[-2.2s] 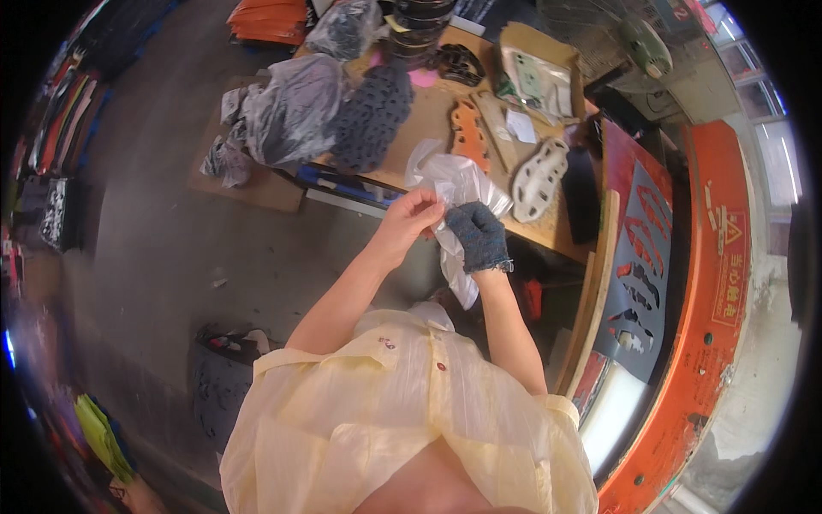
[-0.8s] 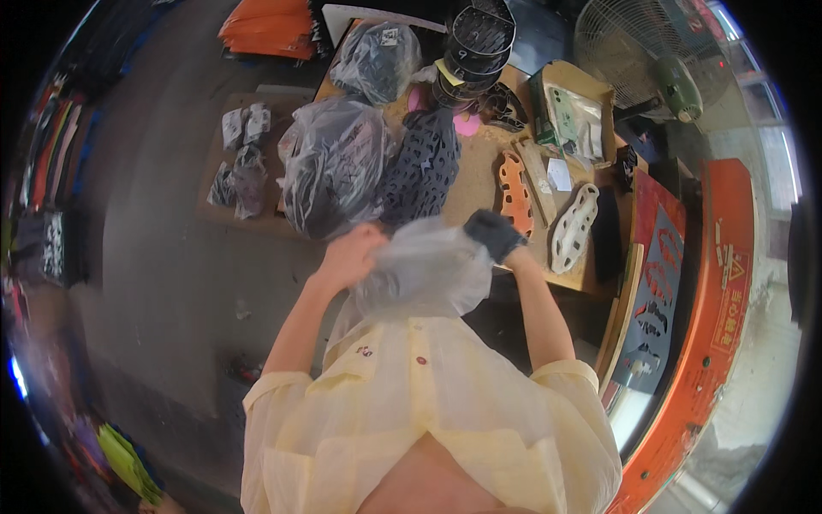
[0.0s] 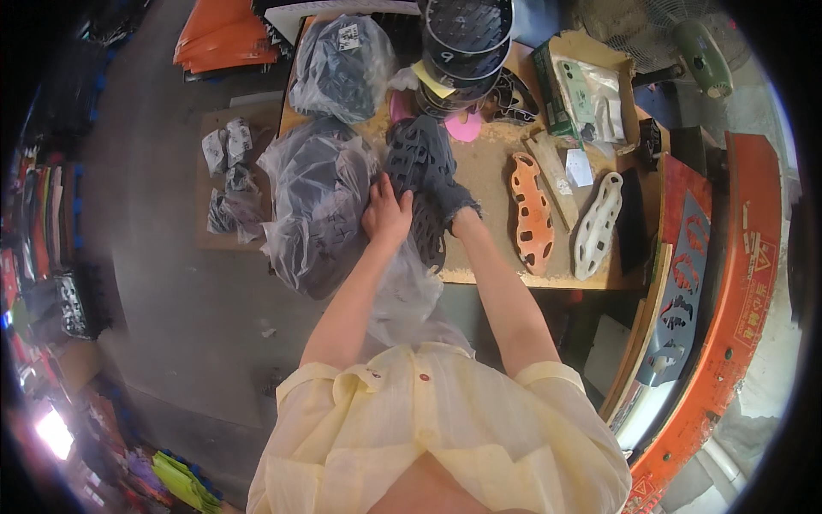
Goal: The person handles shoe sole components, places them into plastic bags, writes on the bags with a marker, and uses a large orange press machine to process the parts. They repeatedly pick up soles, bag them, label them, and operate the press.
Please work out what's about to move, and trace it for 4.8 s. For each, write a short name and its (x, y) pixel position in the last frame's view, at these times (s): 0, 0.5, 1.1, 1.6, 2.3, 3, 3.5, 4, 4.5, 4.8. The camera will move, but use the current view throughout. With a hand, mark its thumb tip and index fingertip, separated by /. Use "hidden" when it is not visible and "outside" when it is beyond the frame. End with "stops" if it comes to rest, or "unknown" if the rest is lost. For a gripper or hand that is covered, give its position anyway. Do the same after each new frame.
clear plastic bag: (405, 293) (389, 289) (415, 311) (398, 318) (412, 226) (409, 208) (409, 208) (412, 198) (447, 206) (421, 205)
stack of dark gray perforated shoe pieces: (420, 173) (424, 177) (466, 223) (480, 225) (504, 259) (527, 294) (532, 290) (552, 319) (454, 303) (435, 322)
left hand: (408, 194)/(381, 173) (405, 196)/(384, 177) (462, 243)/(454, 224) (463, 252)/(437, 245) (398, 197)/(411, 171) (513, 243)/(517, 240) (512, 278)/(500, 265) (411, 154)/(397, 170) (460, 194)/(453, 183) (442, 275)/(449, 258)
right hand: (422, 189)/(428, 182) (415, 204)/(413, 187) (476, 238)/(458, 230) (506, 245)/(478, 210) unknown

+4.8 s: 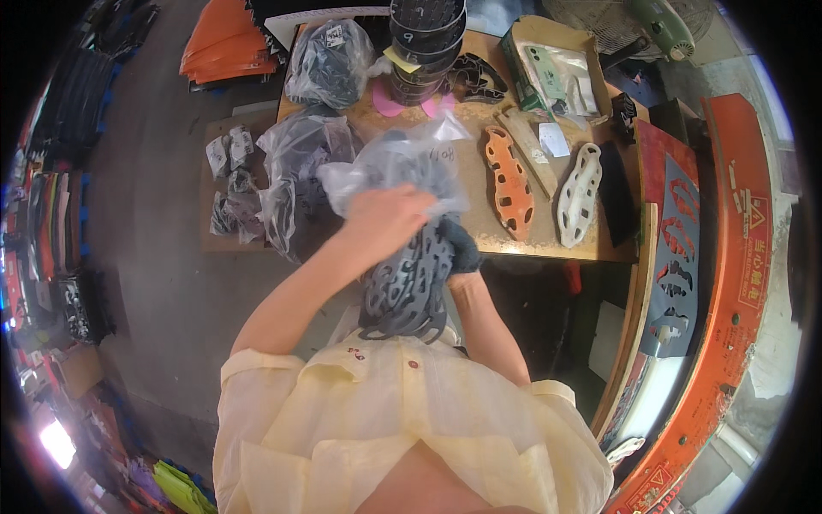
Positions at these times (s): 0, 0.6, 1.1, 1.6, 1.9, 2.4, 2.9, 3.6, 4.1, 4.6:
clear plastic bag: (398, 167) (427, 165) (426, 155) (440, 166) (439, 188) (444, 188) (450, 200) (446, 182) (430, 202) (437, 206)
stack of dark gray perforated shoe pieces: (411, 263) (434, 225) (424, 227) (435, 212) (426, 203) (428, 181) (428, 198) (436, 172) (424, 198) (437, 199)
left hand: (417, 223)/(423, 207) (356, 221)/(354, 212) (352, 149)/(362, 158) (384, 245)/(376, 234) (358, 229)/(363, 235) (422, 293)/(417, 293) (371, 259)/(364, 256) (328, 162)/(338, 152) (376, 258)/(378, 253) (365, 205)/(364, 195)
right hand: (448, 228)/(433, 213) (475, 200)/(467, 189) (466, 199)/(457, 189) (490, 191)/(480, 178) (473, 179)/(465, 173) (454, 171)/(453, 172) (506, 232)/(516, 222) (556, 179)/(557, 163) (481, 268)/(481, 257) (472, 282)/(474, 281)

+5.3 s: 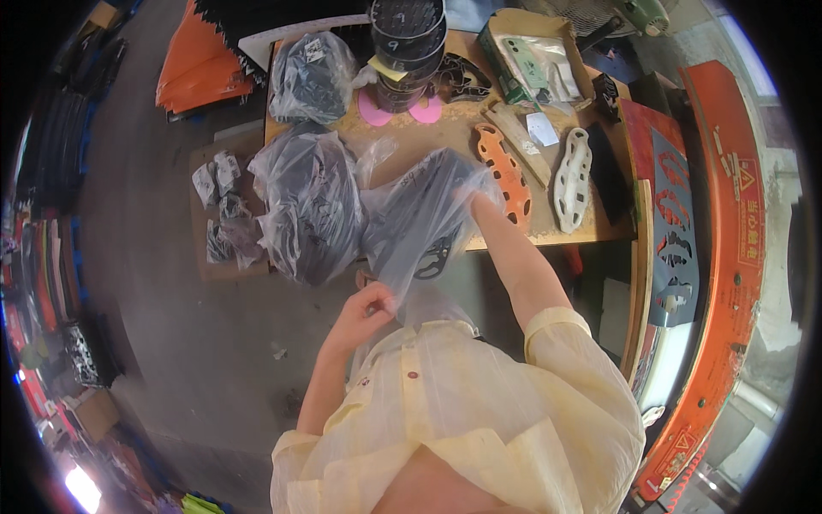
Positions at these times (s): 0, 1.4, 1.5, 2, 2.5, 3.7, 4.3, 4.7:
clear plastic bag: (421, 218) (446, 213) (435, 212) (426, 214) (425, 207) (421, 207) stops
stack of dark gray perforated shoe pieces: (419, 216) (443, 212) (432, 212) (423, 211) (423, 207) (419, 205) (416, 208) (412, 212)
left hand: (391, 314)/(391, 308) (452, 260)/(445, 218) (441, 243)/(442, 222) (430, 229)/(432, 232) (439, 246)/(438, 244) (425, 238)/(421, 232) (428, 239)/(432, 229) (438, 258)/(434, 248)
right hand: (444, 190)/(452, 185) (434, 261)/(436, 243) (409, 288)/(409, 269) (449, 237)/(446, 225) (453, 242)/(450, 228) (438, 233)/(435, 223) (447, 228)/(452, 221) (440, 237)/(431, 220)

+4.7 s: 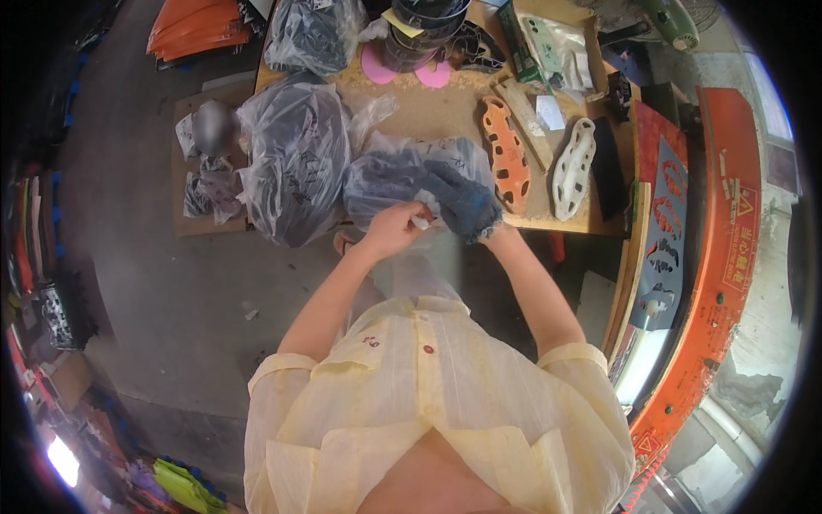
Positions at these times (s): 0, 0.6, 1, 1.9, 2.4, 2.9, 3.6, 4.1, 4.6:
clear plastic bag: (414, 177) (422, 176) (415, 172) (417, 184) (415, 189) (441, 182) (409, 240) (310, 257) (284, 236)
stack of dark gray perforated shoe pieces: (406, 177) (418, 173) (413, 169) (414, 176) (410, 185) (426, 197) (388, 265) (295, 272) hidden
knotted plastic bag of dark shoe pieces: (294, 159) (294, 159) (294, 159) (294, 159) (294, 159) (284, 158) (304, 150) (331, 151) (321, 156)
left hand: (428, 229)/(424, 218) (430, 217)/(422, 212) (432, 214)/(440, 207) (421, 203)/(419, 198) (399, 235)/(400, 226) (300, 221)/(282, 215) (300, 228)/(299, 218) (298, 328)/(299, 325) (262, 203)/(257, 192)
right hand: (434, 207)/(426, 188) (441, 245)/(438, 243) (461, 195)/(460, 182) (432, 207)/(428, 199) (425, 204)/(422, 196) (467, 148)/(459, 147) (397, 235)/(389, 238) (316, 279)/(317, 271) (365, 163)/(371, 156)

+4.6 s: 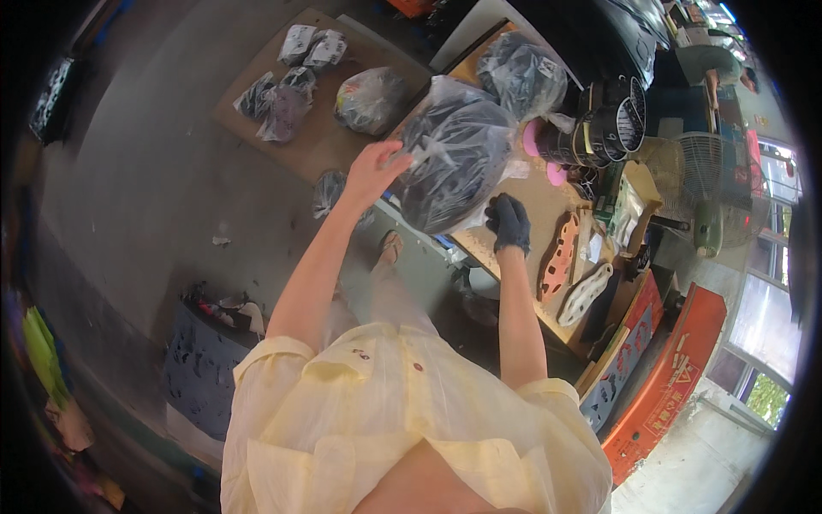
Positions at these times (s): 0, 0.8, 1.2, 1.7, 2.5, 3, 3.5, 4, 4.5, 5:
knotted plastic bag of dark shoe pieces: (456, 164) (484, 226) (454, 302) (353, 278) hidden hidden hidden hidden hidden hidden
plastic bag of black shoe pieces: (443, 95) (442, 145) (456, 162) (264, 196) (328, 215) (328, 215) hidden hidden hidden hidden
left hand: (401, 160)/(394, 147) (420, 136)/(391, 123) (456, 167)/(433, 155) (264, 260)/(247, 256) (288, 277)/(281, 272) (308, 257)/(309, 249) (490, 292)/(489, 288) (567, 362)/(567, 361) (564, 400)/(563, 400) (529, 462)/(526, 461)
right hand: (495, 199)/(495, 197) (522, 255)/(511, 238) (497, 315)/(488, 301) (383, 274)/(383, 263) (430, 345)/(429, 347) (418, 345)/(416, 345) (519, 378)/(519, 372) (567, 421)/(559, 420) (526, 473)/(516, 490) (510, 495)/(499, 501)

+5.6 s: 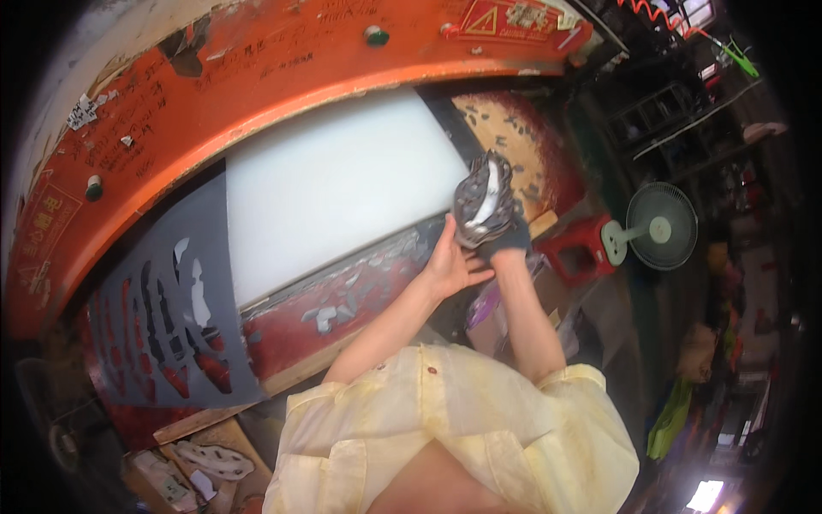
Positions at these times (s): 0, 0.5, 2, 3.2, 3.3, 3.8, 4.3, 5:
sole-shaped metal cutting die with white padding: (484, 199) (482, 182) (502, 200) (499, 195) stops
green-handled scissors: outside outside (532, 221) (543, 246) (540, 250) (565, 241) (545, 224) (516, 189)
left hand: (449, 217)/(481, 236) (465, 235)/(470, 235) (481, 242)/(488, 254) (482, 243)/(482, 248) (486, 244)/(483, 248) (485, 248)/(486, 247) (485, 251)/(482, 248) (487, 255)/(481, 248)
right hand: (484, 206)/(481, 193) (468, 87)/(458, 75) (530, 224)/(524, 213) (547, 246)/(538, 235) (541, 249)/(533, 240) (558, 236)/(550, 230) (547, 224)/(541, 221) (520, 192)/(519, 192)

